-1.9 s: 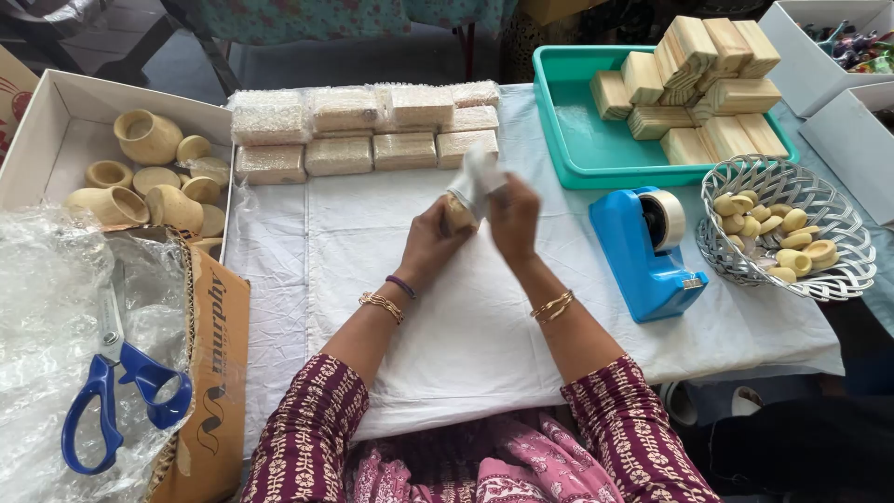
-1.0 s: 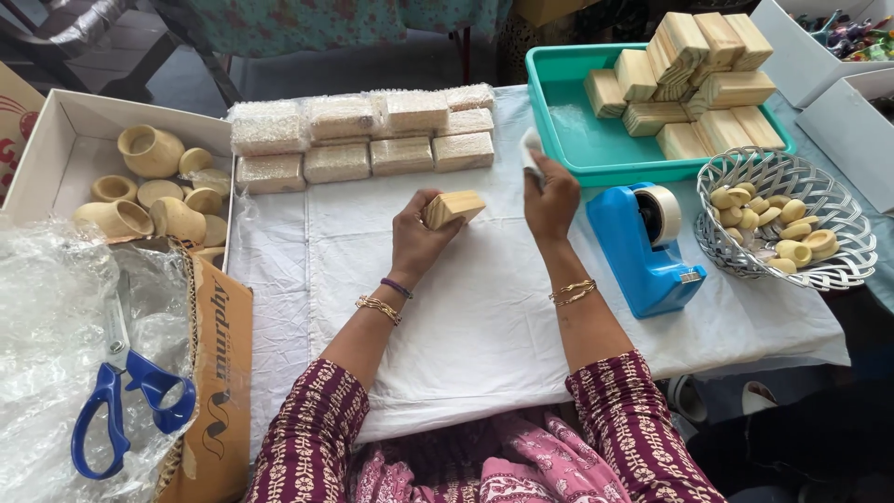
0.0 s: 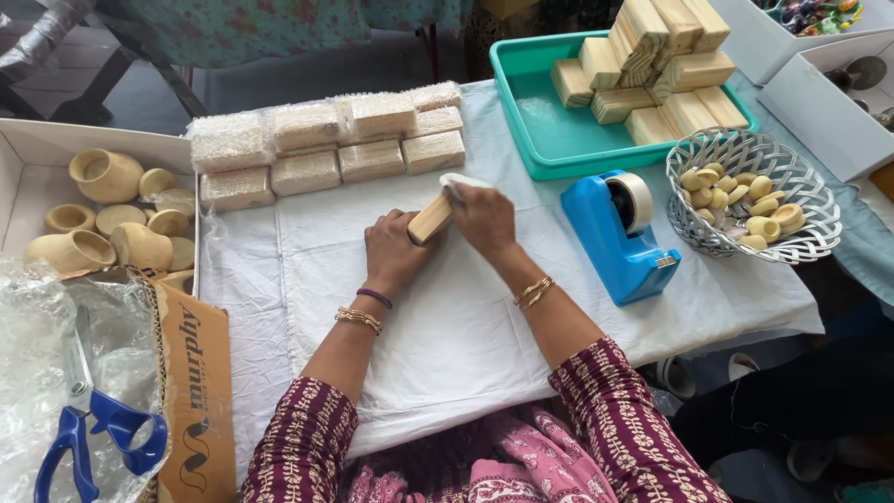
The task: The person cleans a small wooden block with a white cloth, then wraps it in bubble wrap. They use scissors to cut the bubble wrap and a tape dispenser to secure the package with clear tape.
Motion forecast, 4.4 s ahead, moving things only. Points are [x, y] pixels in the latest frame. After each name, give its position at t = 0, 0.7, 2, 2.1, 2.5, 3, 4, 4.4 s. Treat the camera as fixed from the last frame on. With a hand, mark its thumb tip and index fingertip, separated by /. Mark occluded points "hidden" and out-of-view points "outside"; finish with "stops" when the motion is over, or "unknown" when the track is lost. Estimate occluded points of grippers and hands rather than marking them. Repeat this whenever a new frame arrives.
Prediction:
white cloth: [461, 184] [439, 196] [443, 195] [459, 181] [457, 184] [438, 177] [425, 176] [441, 173]
left hand: [440, 233]/[423, 220] [434, 234]/[420, 228] [438, 232]/[422, 224] [441, 231]/[424, 222] [445, 230]/[425, 222] [442, 219]/[425, 195] [444, 225]/[430, 200] [446, 220]/[433, 194]
right hand: [445, 191]/[446, 185] [419, 221]/[417, 205] [427, 217]/[420, 200] [440, 199]/[442, 187] [436, 204]/[438, 192] [431, 207]/[434, 201] [438, 192]/[428, 178] [458, 180]/[450, 194]

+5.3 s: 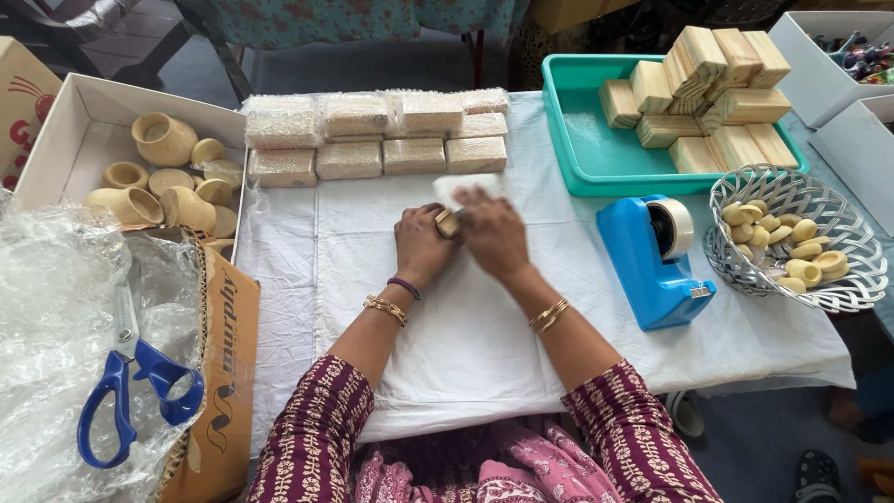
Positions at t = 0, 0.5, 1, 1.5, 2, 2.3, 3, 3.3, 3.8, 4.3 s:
small wooden block: [448, 222] [453, 217] [454, 217] [449, 220] [455, 192] [458, 202] [456, 211] [463, 217] [478, 228] [473, 226]
white cloth: [465, 189] [473, 186] [483, 186] [471, 193] [517, 171] [476, 170] [482, 171] [427, 191] [667, 153] hidden
left hand: [462, 236]/[450, 217] [467, 230]/[447, 202] [469, 231]/[446, 211] [466, 230]/[444, 211] [448, 195]/[446, 186] [436, 195]/[447, 193] [464, 205]/[451, 200] [423, 195]/[443, 191] [474, 208]/[490, 219] [474, 212]/[470, 192]
right hand: [459, 216]/[456, 199] [469, 211]/[464, 188] [471, 210]/[471, 189] [467, 224]/[459, 203] [514, 187]/[515, 192] [473, 208]/[463, 187] [523, 186]/[503, 178] [459, 220]/[456, 221] [686, 156]/[686, 147] [767, 244]/[785, 245]

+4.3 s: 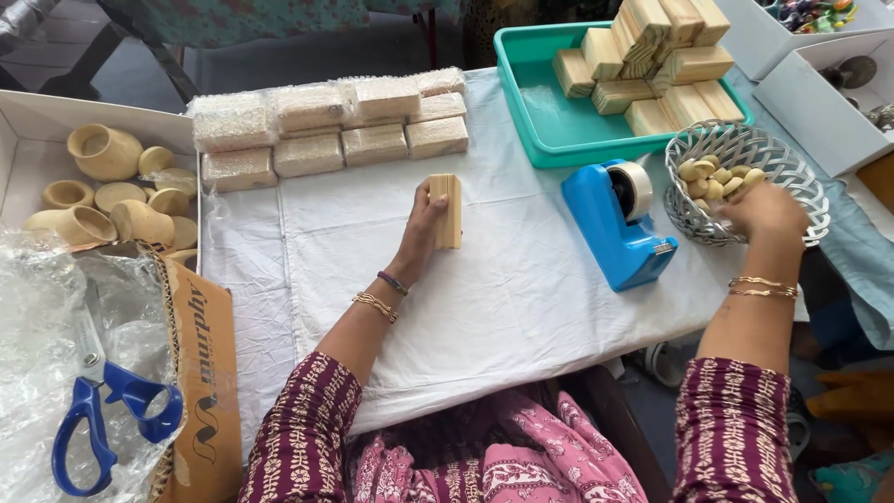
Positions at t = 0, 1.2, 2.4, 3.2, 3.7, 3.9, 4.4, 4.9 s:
small wooden block: [446, 211] [431, 230] [424, 205] [442, 210] [445, 226] [443, 225] [423, 234] [432, 231]
left hand: [445, 196]/[439, 178] [420, 245]/[423, 209] [436, 240]/[401, 182] [444, 229]/[430, 194] [444, 253]/[432, 214] [436, 255]/[427, 181] outside outside
right hand: [726, 203]/[742, 202] [730, 228]/[729, 224] [725, 206]/[753, 189] [444, 246]/[455, 172] [455, 251]/[451, 208] [452, 250]/[447, 205] [405, 251]/[403, 235] [234, 338]/[214, 308]

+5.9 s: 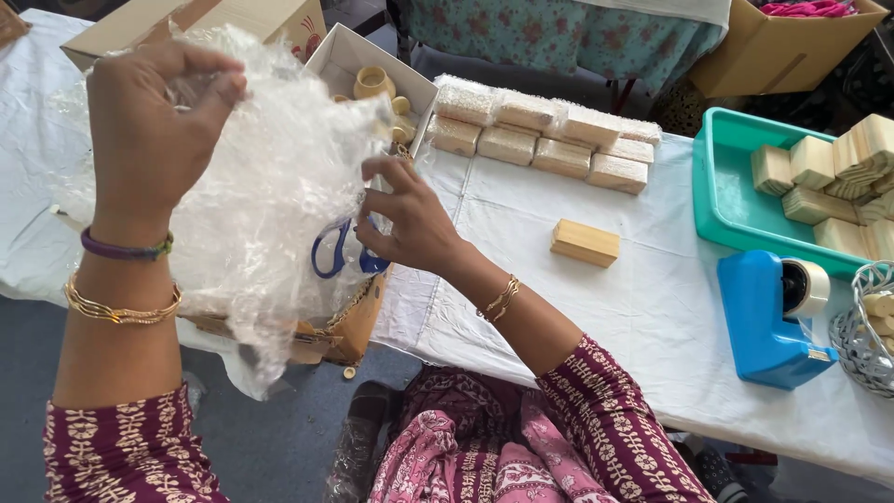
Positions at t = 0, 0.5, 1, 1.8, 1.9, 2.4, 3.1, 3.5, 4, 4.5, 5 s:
small wooden block: [585, 243] [585, 243] [585, 243] [585, 243] [585, 243] [585, 243] [585, 243] [643, 238] [686, 200] [572, 229] [537, 224]
small bubble wrap sheet: [272, 161] [269, 132] [317, 140] [578, 220] [574, 222] [554, 227] [521, 208] [542, 202] [571, 265] [557, 249] [554, 233]
left hand: [251, 86]/[251, 81] outside/[233, 8] [464, 31]/[471, 21] [580, 334]/[601, 324] [556, 272]/[551, 247] [486, 202]/[481, 205] [455, 225]/[441, 183] [508, 207]/[497, 184] [587, 319]/[595, 288] [516, 208]/[524, 198] [493, 201]/[491, 171]
right hand: [357, 223]/[368, 217] [330, 232]/[348, 232] [395, 187]/[361, 180] [632, 199]/[655, 170] [640, 196]/[655, 168] [638, 208]/[657, 190] [580, 275]/[601, 203] [639, 268]/[653, 233] [654, 227]/[695, 205] [561, 258]/[571, 222] [527, 253]/[548, 219]

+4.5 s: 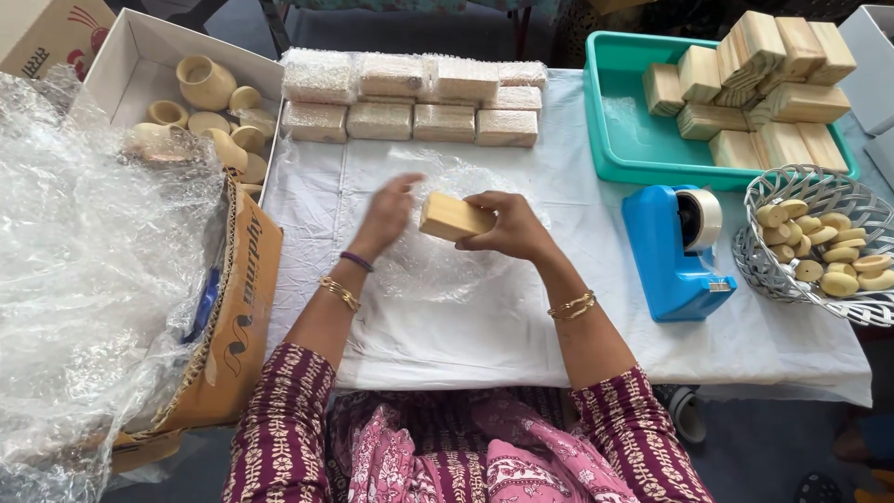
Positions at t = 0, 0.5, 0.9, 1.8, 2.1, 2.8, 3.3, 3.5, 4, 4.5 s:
small wooden block: [457, 218] [421, 218] [409, 218] [427, 213] [434, 219] [306, 222] [317, 217] stops
small bubble wrap sheet: [454, 238] [445, 223] [437, 224] [464, 222] [469, 216] [460, 228] [471, 193] [478, 204] [473, 208] [485, 205]
left hand: [410, 196]/[419, 183] [383, 195]/[373, 163] [378, 194]/[374, 178] [436, 233]/[428, 182] [456, 247]/[456, 190] [387, 215]/[364, 204] [383, 190]/[392, 182] [379, 180]/[394, 185] [396, 185]/[385, 145] [482, 200]/[480, 200]
right hand: [459, 247]/[464, 204] [426, 247]/[441, 205] [413, 247]/[431, 196] [530, 218]/[547, 213] [548, 224]/[553, 204] [534, 208]/[536, 212] [558, 187]/[554, 178] [573, 184]/[572, 179] [556, 189]/[560, 166] [541, 209]/[520, 184]

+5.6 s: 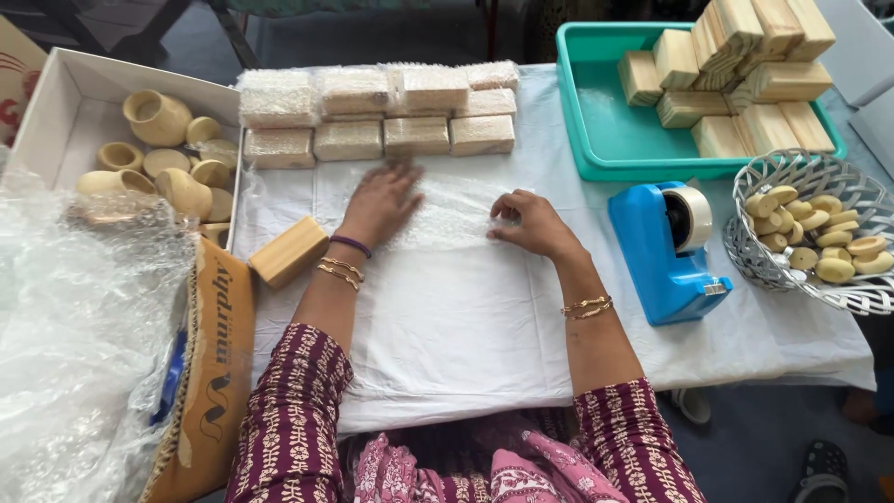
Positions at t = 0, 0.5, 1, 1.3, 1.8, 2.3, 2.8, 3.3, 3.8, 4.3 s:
small bubble wrap sheet: [440, 212] [423, 218] [455, 232] [456, 235] [464, 230] [450, 234] [454, 224] [465, 205] [451, 165] [434, 154]
blue-handled scissors: [172, 370] [172, 370] [172, 370] [172, 370] [145, 389] [448, 200] [515, 251] [585, 186] [539, 197] [522, 232]
left hand: [420, 194]/[423, 167] [358, 190]/[349, 153] [460, 260]/[453, 212] [468, 258]/[460, 213] [472, 266]/[463, 215] [459, 246]/[454, 209] [458, 215]/[455, 186] [464, 203]/[463, 185] [434, 147]/[442, 134] [416, 156]/[416, 74]
right hand: [486, 238]/[495, 219] [472, 238]/[479, 228] [337, 304]/[313, 297] [180, 413]/[159, 397] [156, 454]/[40, 400] [497, 231]/[493, 226] [524, 284]/[544, 256] [557, 219]/[576, 184] [538, 234]/[534, 214] [536, 274]/[512, 225]

